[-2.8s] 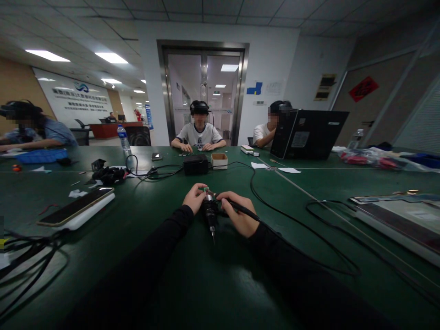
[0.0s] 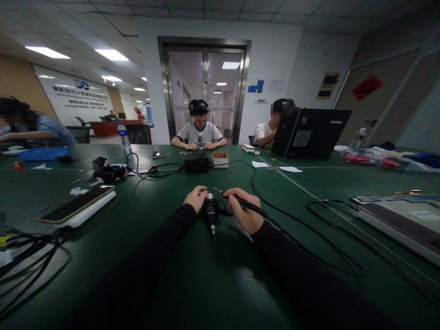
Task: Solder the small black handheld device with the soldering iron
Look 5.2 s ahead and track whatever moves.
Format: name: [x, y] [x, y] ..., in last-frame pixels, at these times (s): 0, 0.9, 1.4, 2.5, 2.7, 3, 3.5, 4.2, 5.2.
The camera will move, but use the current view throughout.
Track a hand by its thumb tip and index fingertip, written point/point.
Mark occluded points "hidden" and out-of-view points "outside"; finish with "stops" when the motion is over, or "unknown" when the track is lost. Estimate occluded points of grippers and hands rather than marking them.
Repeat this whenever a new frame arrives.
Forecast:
small black handheld device with metal tip: [212, 212] [211, 212] [211, 212] [164, 206] [135, 202] [120, 201] [117, 199] [119, 199] [219, 210]

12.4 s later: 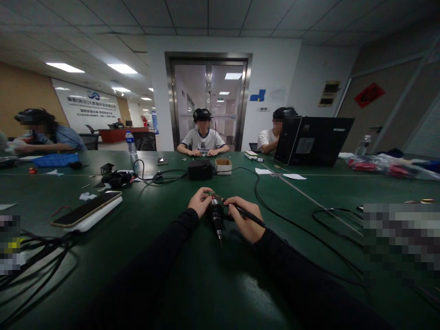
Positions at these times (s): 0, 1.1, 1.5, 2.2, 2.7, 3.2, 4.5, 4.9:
small black handheld device with metal tip: [217, 217] [217, 217] [218, 217] [217, 217] [218, 218] [178, 209] hidden [179, 214]
left hand: [212, 198]/[212, 192] [213, 198]/[212, 193] [212, 198]/[212, 194] [208, 201]/[209, 196] [225, 219]/[216, 202] [184, 214]/[180, 197] unknown

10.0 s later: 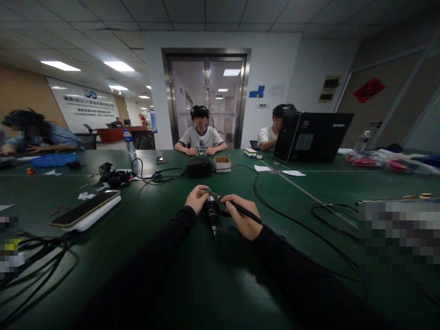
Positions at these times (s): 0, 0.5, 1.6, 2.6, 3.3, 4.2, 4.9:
small black handheld device with metal tip: [213, 214] [213, 213] [213, 215] [208, 215] [136, 219] stops
left hand: [210, 195]/[208, 190] [210, 195]/[208, 190] [207, 194]/[208, 193] [215, 219]/[210, 201] [135, 207]/[134, 198] [103, 200]/[87, 196] unknown

